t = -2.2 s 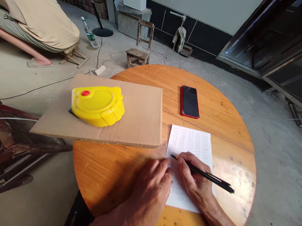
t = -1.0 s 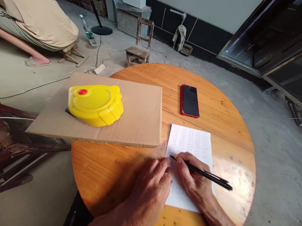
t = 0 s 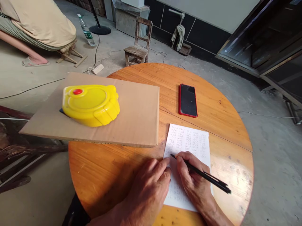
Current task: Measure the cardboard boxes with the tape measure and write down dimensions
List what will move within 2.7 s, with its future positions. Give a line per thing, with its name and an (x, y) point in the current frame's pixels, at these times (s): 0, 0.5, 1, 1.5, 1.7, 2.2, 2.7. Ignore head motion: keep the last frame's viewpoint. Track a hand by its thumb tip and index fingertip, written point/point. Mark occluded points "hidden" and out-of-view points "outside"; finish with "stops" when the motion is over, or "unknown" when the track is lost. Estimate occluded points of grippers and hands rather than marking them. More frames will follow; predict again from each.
black pen: (201, 173) (203, 173) (205, 172) (203, 172) (204, 172) (218, 174) (232, 202)
left hand: (164, 177)/(171, 171) (165, 177)/(171, 170) (165, 176)/(172, 171) (164, 176)/(172, 171) (165, 177)/(172, 171) (164, 177)/(172, 174) (158, 199)/(169, 186)
right hand: (178, 158)/(175, 162) (180, 158)/(176, 162) (181, 157)/(177, 161) (180, 158)/(177, 162) (180, 158)/(177, 162) (192, 154)/(190, 152) (207, 170)/(197, 159)

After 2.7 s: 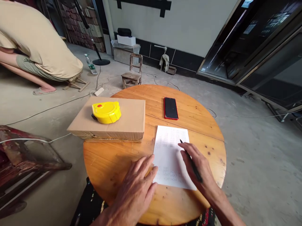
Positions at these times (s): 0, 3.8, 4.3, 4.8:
black pen: (191, 161) (184, 168) stops
yellow tape measure: (107, 112) hidden (191, 153) (201, 152)
brown cardboard box: (111, 121) (111, 121) (131, 154) (126, 148)
left hand: (151, 179)/(159, 169) (62, 173)/(60, 146) (69, 155)/(78, 136) (73, 151)/(80, 136)

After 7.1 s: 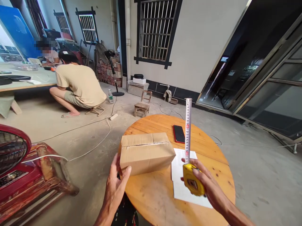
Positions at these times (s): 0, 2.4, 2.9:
yellow tape measure: (193, 180) (171, 198) (147, 143)
left hand: (130, 165)/(119, 154) (148, 183)/(151, 176) (128, 168)/(125, 154)
right hand: (194, 169)/(188, 163) (163, 214)/(161, 186) (145, 150)/(144, 136)

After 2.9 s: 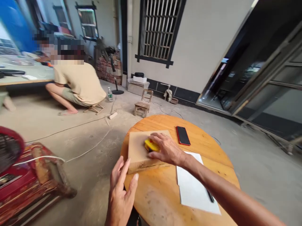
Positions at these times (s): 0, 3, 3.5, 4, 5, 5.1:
black pen: (210, 196) hidden hidden hidden (222, 183) (222, 181)
left hand: (133, 173)/(128, 159) (178, 214)/(186, 204) (180, 214)/(187, 206) (180, 214)/(186, 205) (184, 211)/(191, 202) (186, 210)/(192, 200)

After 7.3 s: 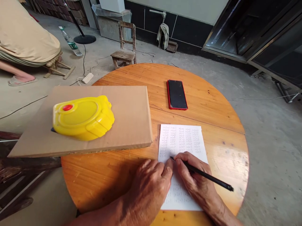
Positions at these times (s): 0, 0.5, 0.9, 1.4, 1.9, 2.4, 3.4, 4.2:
black pen: (202, 173) (203, 174) (203, 173) (207, 172) (205, 171) (205, 171) (206, 172) (210, 169)
right hand: (178, 160)/(175, 164) (179, 160)/(175, 163) (179, 159)/(175, 163) (182, 158)/(179, 162) (181, 157)/(177, 162) (180, 158)/(177, 162) (181, 158)/(178, 163) (185, 156)/(182, 160)

